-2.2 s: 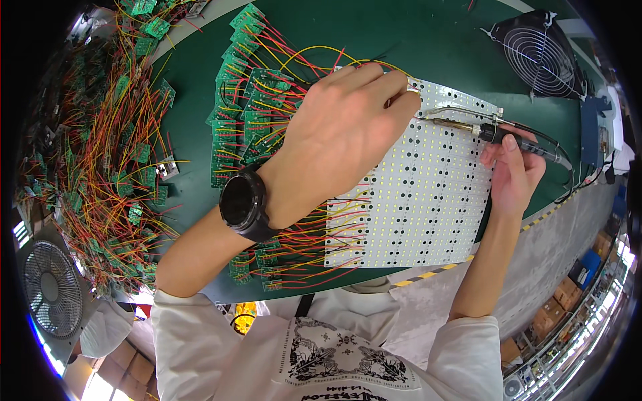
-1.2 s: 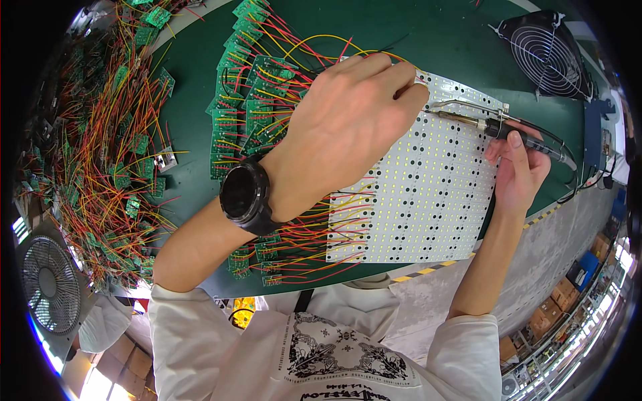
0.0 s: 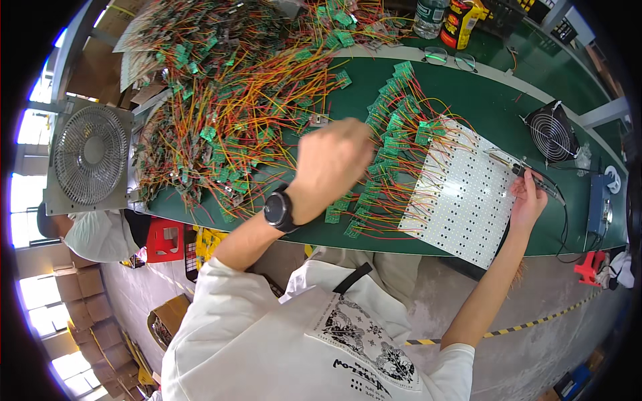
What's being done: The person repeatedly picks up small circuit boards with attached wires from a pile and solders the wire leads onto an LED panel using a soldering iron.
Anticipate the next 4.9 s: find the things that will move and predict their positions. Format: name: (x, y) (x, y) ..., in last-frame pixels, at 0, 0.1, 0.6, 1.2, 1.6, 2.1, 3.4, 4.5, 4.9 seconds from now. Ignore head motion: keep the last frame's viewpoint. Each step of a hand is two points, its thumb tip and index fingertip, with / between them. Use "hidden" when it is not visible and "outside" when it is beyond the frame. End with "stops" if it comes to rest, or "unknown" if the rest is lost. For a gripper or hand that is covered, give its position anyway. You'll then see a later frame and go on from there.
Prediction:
soldering iron: (520, 170) (518, 168) (517, 166) (516, 165) (515, 165) (515, 167) (513, 183) (522, 179) (517, 178)
small green circuit board with wires: hidden hidden hidden (285, 183) (292, 197) (383, 184) hidden hidden hidden
left hand: (371, 144)/(361, 139) (332, 131)/(313, 137) (298, 137)/(289, 134) (295, 180)/(282, 159) (289, 178)/(286, 164) (401, 152)/(405, 149) (455, 151)/(456, 148) (455, 152)/(457, 148) (462, 156)/(460, 152)
right hand: (528, 172)/(526, 166) (528, 171)/(526, 166) (525, 167)/(523, 163) (523, 167)/(521, 163) (523, 168)/(521, 163) (523, 169)/(521, 164) (521, 185)/(521, 177) (533, 183)/(529, 173) (527, 182)/(525, 172)

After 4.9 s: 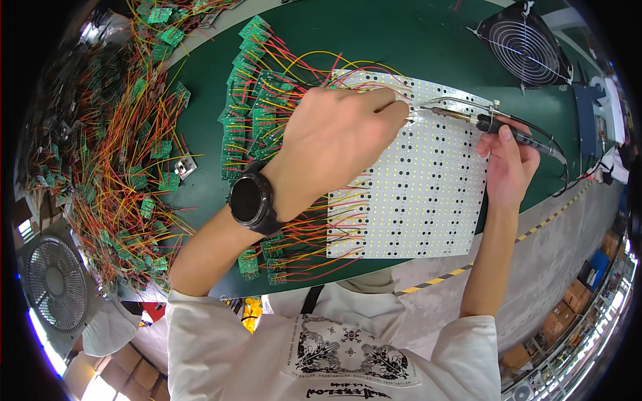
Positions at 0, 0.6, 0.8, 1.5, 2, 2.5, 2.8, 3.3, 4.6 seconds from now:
left hand: (392, 123)/(387, 118) (386, 122)/(384, 115) (385, 117)/(385, 112) (383, 118)/(383, 114) (382, 118)/(382, 114) (381, 119)/(381, 115) (390, 126)/(389, 117) (386, 154)/(381, 141) (391, 123)/(384, 118)

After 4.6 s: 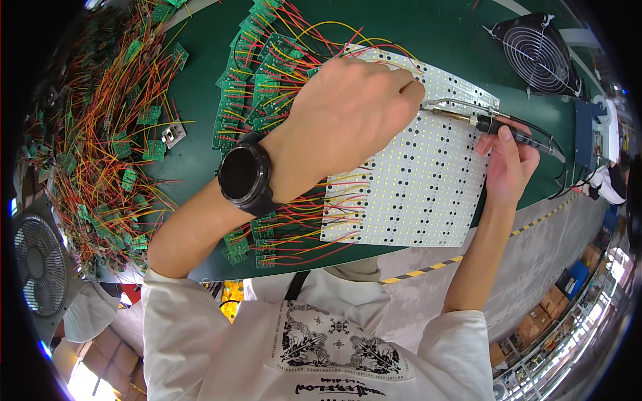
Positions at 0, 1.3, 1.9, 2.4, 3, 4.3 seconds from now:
soldering iron: (488, 124) (494, 120) (491, 107) (490, 103) (488, 104) (495, 117)
left hand: (399, 106)/(393, 100) (397, 104)/(390, 100) (401, 126)/(393, 110) (154, 151)/(152, 174) (169, 174)/(152, 164) (418, 120)/(414, 112)
right hand: (504, 130)/(498, 114) (513, 127)/(505, 111) (506, 110)/(502, 101) (506, 106)/(500, 97) (504, 107)/(497, 100) (511, 121)/(505, 109)

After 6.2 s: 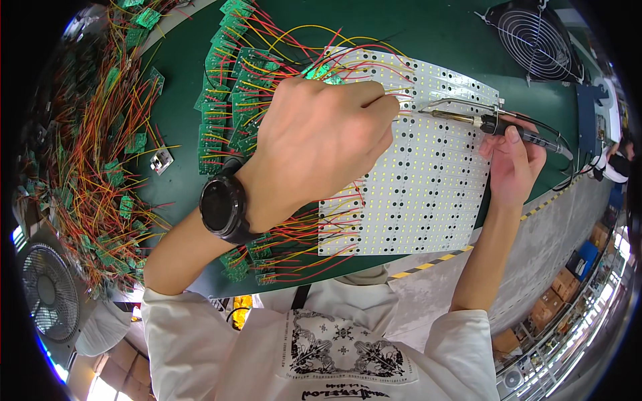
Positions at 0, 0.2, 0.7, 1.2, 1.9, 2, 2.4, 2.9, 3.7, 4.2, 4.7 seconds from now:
soldering iron: (493, 124) (496, 121) (498, 119) (504, 113) (491, 131) (490, 130) (489, 129) (489, 129) (501, 129) (499, 115) (496, 102)
left hand: (372, 116)/(371, 118) (375, 118)/(372, 116) (376, 150)/(384, 138) (381, 129)/(382, 123) (381, 126)/(378, 121) (378, 125)/(375, 120) (379, 124)/(376, 119) (380, 124)/(378, 118) (381, 127)/(378, 120) (379, 117)/(378, 109) (389, 144)/(395, 123)
right hand: (510, 130)/(503, 111) (514, 128)/(505, 110) (515, 122)/(507, 106) (520, 120)/(513, 105) (507, 136)/(502, 118) (506, 135)/(500, 116) (507, 135)/(500, 116) (507, 136)/(498, 117) (520, 134)/(512, 117) (518, 122)/(509, 106) (510, 105)/(505, 98)

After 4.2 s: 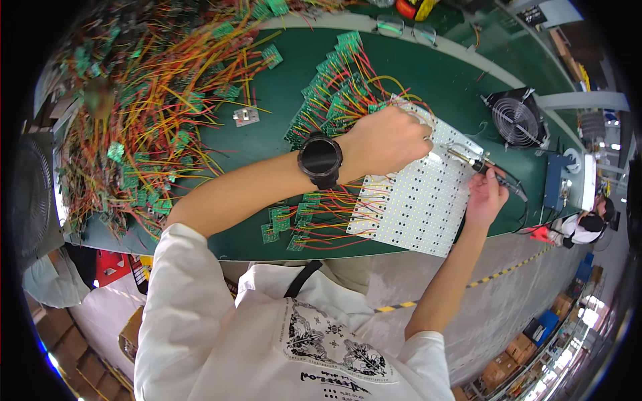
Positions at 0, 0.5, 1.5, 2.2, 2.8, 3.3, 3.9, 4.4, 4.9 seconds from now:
soldering iron: (480, 167) (480, 159) (475, 154) (477, 157) (476, 157) (477, 160) (481, 168) (484, 171) (472, 179)
small green circuit board with wires: hidden hidden hidden (115, 147) (99, 163) (304, 133) hidden hidden hidden
left hand: (409, 150)/(409, 144) (418, 162)/(426, 150) (136, 171)/(125, 167) (124, 146)/(114, 137) (110, 136)/(103, 133) (315, 131)/(325, 106) (437, 158)/(437, 159) (407, 165)/(405, 162) (403, 163)/(403, 159)
right hand: (493, 172)/(489, 162) (490, 162)/(487, 158) (486, 158)/(483, 151) (488, 160)/(483, 154) (487, 160)/(484, 154) (487, 163)/(483, 158) (492, 171)/(488, 163) (493, 178)/(493, 168) (480, 183)/(480, 172)

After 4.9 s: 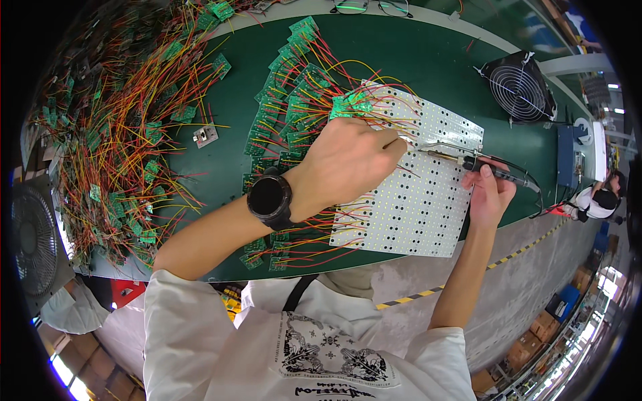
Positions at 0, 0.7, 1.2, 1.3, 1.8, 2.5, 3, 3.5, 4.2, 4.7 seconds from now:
left hand: (388, 157)/(386, 153) (387, 157)/(385, 154) (388, 156)/(385, 152) (389, 156)/(385, 153) (405, 174)/(395, 159) (388, 176)/(391, 168) (378, 161)/(394, 154) stops

